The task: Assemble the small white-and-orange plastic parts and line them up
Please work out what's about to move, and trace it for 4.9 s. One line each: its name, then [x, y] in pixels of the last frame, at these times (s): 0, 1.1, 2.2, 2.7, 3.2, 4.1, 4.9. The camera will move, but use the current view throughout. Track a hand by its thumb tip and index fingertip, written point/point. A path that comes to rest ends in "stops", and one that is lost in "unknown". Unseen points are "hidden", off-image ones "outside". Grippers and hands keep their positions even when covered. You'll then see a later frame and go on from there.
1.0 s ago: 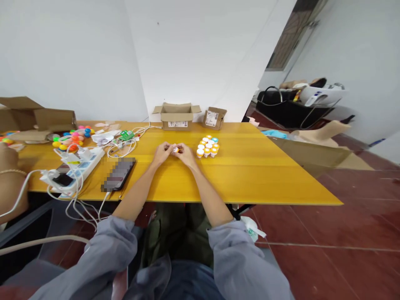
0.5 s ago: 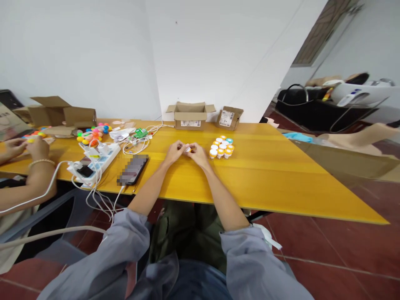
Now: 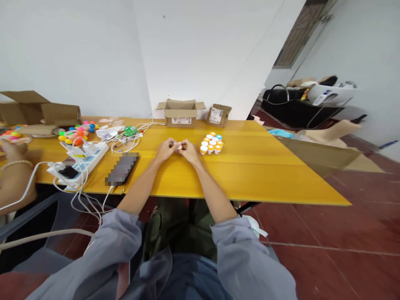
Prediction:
left hand: [180, 144]/[176, 146] [180, 142]/[175, 147] [170, 142]/[166, 143] [162, 145]/[159, 141] [175, 141]/[174, 144] [178, 149]/[175, 148] [176, 144]/[176, 143]

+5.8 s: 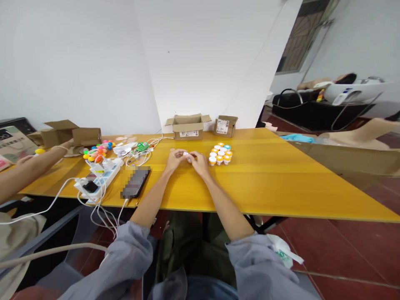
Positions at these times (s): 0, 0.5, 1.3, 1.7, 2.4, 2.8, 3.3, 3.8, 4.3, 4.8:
left hand: [189, 156]/[187, 153] [190, 157]/[189, 154] [191, 157]/[189, 154] [184, 154]/[184, 154] [179, 154]/[180, 155] [188, 154]/[187, 154] [191, 156]/[189, 153] [190, 157]/[190, 155] [188, 157]/[187, 156] [179, 160]/[182, 157]

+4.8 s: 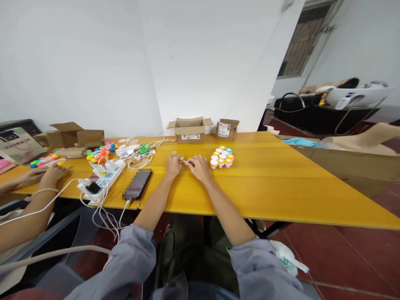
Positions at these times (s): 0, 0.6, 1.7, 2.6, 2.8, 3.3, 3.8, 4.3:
left hand: [181, 162]/[184, 159] [185, 162]/[187, 160] [187, 163]/[190, 159] [189, 162]/[185, 157] [188, 161]/[183, 156] [187, 160]/[185, 155] [190, 162]/[190, 156] [191, 162]/[190, 157]
right hand: [185, 163]/[185, 165] [190, 163]/[187, 158] [186, 162]/[186, 159] [191, 158]/[190, 157] [192, 164]/[189, 164] [191, 161]/[186, 157] [192, 160]/[186, 159] [191, 161]/[188, 161]

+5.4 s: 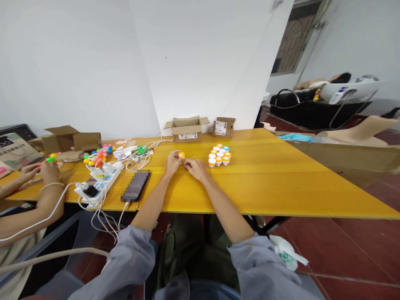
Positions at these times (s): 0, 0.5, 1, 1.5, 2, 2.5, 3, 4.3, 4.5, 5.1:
white-and-orange plastic cap: [181, 155] [184, 157] [186, 159] [186, 158] [180, 154] [185, 157] [186, 156] [183, 160] [182, 164] hidden
left hand: [183, 158]/[181, 153] [187, 161]/[186, 155] [186, 164]/[191, 158] [187, 163]/[189, 157] [181, 157]/[179, 152] [188, 160]/[185, 156] [189, 157]/[186, 156] [186, 161]/[185, 161] [183, 166]/[182, 164] [186, 171]/[186, 166]
right hand: [185, 167]/[182, 168] [187, 160]/[183, 159] [187, 161]/[184, 161] [188, 160]/[186, 161] [183, 168]/[183, 168] [189, 159]/[186, 158] [186, 160]/[184, 157] [188, 161]/[187, 160] [190, 161]/[189, 161] [191, 162]/[193, 163]

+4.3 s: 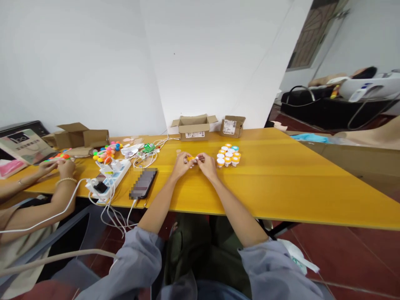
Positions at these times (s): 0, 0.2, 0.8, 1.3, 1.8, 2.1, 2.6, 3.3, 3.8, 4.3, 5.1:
left hand: [193, 160]/[191, 160] [190, 165]/[189, 163] [192, 170]/[192, 165] [201, 163]/[205, 163] [199, 162]/[201, 163] [196, 162]/[197, 163] [194, 160]/[195, 161] [191, 160]/[191, 162] [187, 163]/[189, 164] [190, 158]/[192, 160] [187, 161]/[189, 162]

